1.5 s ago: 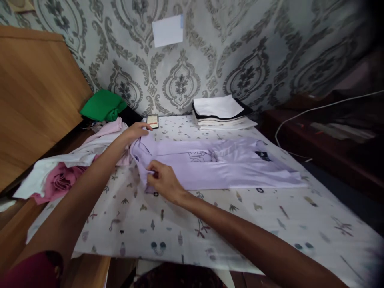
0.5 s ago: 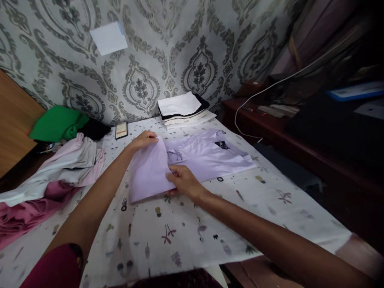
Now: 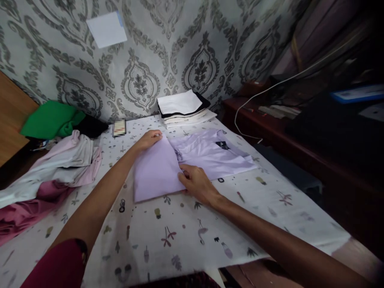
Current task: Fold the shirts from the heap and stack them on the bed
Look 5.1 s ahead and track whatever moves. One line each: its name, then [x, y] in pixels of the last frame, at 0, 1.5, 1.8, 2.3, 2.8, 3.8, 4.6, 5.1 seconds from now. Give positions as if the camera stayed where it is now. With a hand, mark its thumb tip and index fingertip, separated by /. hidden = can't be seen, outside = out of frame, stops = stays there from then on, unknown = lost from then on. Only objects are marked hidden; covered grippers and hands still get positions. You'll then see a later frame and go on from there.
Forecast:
lavender T-shirt: [189, 158] [187, 164] [186, 171] [184, 161] [182, 159] [187, 160] [184, 161] [153, 175]
left hand: [162, 137]/[162, 139] [160, 170]/[159, 155] [159, 176]/[158, 162] [171, 190]/[170, 189] [172, 193]/[170, 190] [169, 151]/[171, 144] [139, 147]/[138, 144] [107, 155]/[109, 150]
right hand: [178, 174]/[176, 180] [164, 140]/[164, 138] [160, 150]/[161, 149] [177, 178]/[182, 180] [185, 170]/[182, 166] [159, 181]/[156, 168] [143, 191]/[132, 182] [99, 230]/[96, 225]

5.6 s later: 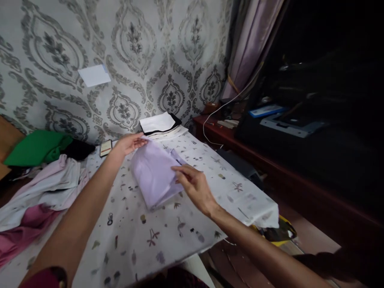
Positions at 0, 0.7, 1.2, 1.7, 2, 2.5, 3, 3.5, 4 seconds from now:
lavender T-shirt: [157, 172] [172, 176] [174, 176] [169, 175] [170, 179] [173, 177] [163, 170] [164, 155] [161, 121]
right hand: [176, 173]/[168, 170] [199, 176]/[193, 174] [159, 158]/[158, 154] [158, 159]/[158, 154] [159, 159]/[158, 154] [161, 158]/[161, 153] [169, 154]/[170, 153] [174, 139]/[170, 138] [169, 116]/[169, 111]

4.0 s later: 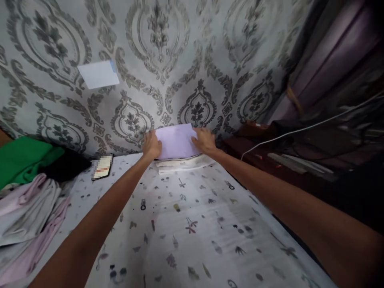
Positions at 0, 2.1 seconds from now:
light pink printed T-shirt: [21, 197] outside

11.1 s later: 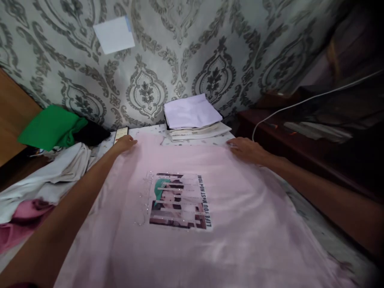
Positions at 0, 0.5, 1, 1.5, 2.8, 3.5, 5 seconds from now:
light pink printed T-shirt: [183, 210] [184, 210] [185, 208] [189, 235] [182, 228] [183, 240] [184, 232]
right hand: [232, 147]/[227, 143] [236, 149]/[235, 147] [243, 144]/[241, 145] [268, 185]/[258, 183] [136, 191]/[125, 173] [261, 196]/[248, 186] [191, 181]/[190, 167]

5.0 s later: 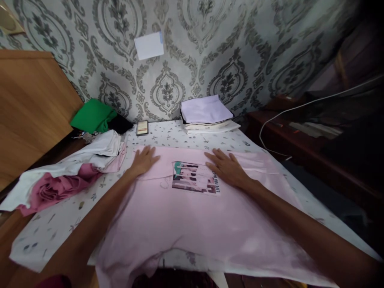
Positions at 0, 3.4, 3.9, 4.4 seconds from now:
light pink printed T-shirt: [198, 200] [195, 188] [200, 182] [198, 182]
left hand: [159, 156]/[155, 148] [139, 172]/[139, 168] [144, 162]/[144, 163] [137, 164]/[144, 159]
right hand: [206, 162]/[204, 153] [302, 207]/[294, 192] [292, 205]/[288, 191] unknown

